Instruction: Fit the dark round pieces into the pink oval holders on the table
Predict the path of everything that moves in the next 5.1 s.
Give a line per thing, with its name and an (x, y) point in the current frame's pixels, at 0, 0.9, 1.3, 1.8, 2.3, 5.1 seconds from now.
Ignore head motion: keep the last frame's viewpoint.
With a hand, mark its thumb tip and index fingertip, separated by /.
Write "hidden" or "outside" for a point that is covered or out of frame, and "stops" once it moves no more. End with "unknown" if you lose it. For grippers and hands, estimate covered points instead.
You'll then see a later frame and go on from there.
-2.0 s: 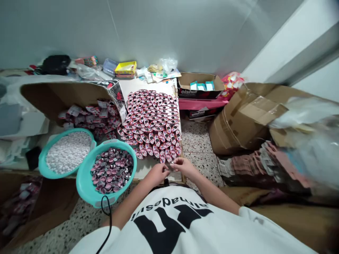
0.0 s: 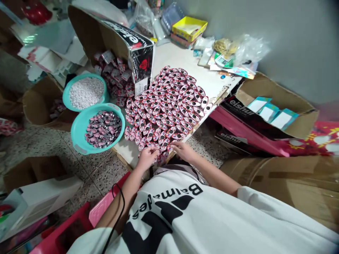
left hand: (158, 151)/(158, 150) (161, 138)/(162, 137) (162, 141)/(166, 140) (161, 136)/(162, 134) (159, 137)/(158, 130) (106, 129)/(104, 130)
right hand: (170, 146)/(171, 148) (167, 144)/(166, 146) (167, 144)/(166, 144) (167, 143)/(165, 142) (166, 144)/(163, 139) (204, 198)/(204, 198)

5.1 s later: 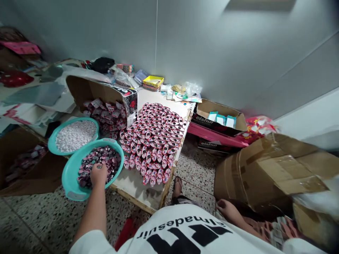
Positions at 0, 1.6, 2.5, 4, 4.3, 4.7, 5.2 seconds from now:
handful of dark round pieces: (99, 167) (180, 142) (181, 150) (193, 141) (192, 140) (192, 141) (188, 140)
left hand: (103, 164)/(102, 166) (180, 138)/(176, 139) (183, 145)/(177, 148) (200, 141)/(196, 140) (199, 140)/(195, 139) (195, 137)/(192, 138) (189, 137)/(188, 136)
right hand: (215, 203)/(216, 204) (190, 127)/(186, 126) (184, 128)/(184, 123) (196, 138)/(192, 140) (194, 135)/(191, 138) (192, 133)/(189, 136) (189, 130)/(187, 132)

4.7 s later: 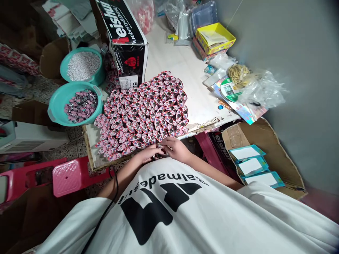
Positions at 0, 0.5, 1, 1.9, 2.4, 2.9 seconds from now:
left hand: (164, 154)/(164, 150) (161, 147)/(162, 145) (163, 147)/(166, 148) (161, 149)/(164, 150) unknown
right hand: (162, 146)/(158, 146) (163, 141)/(159, 141) (177, 129)/(172, 127) (183, 125)/(185, 124) (167, 143)/(163, 142) (172, 131)/(172, 132)

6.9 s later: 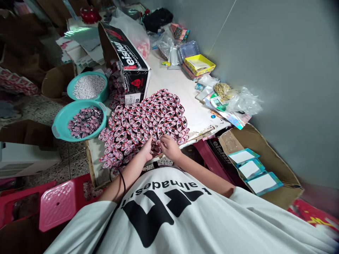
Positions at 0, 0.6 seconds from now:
handful of dark round pieces: (155, 148) (144, 151)
left hand: (151, 136)/(156, 142) (141, 139)/(145, 143)
right hand: (159, 141)/(158, 144) (163, 146)/(165, 144)

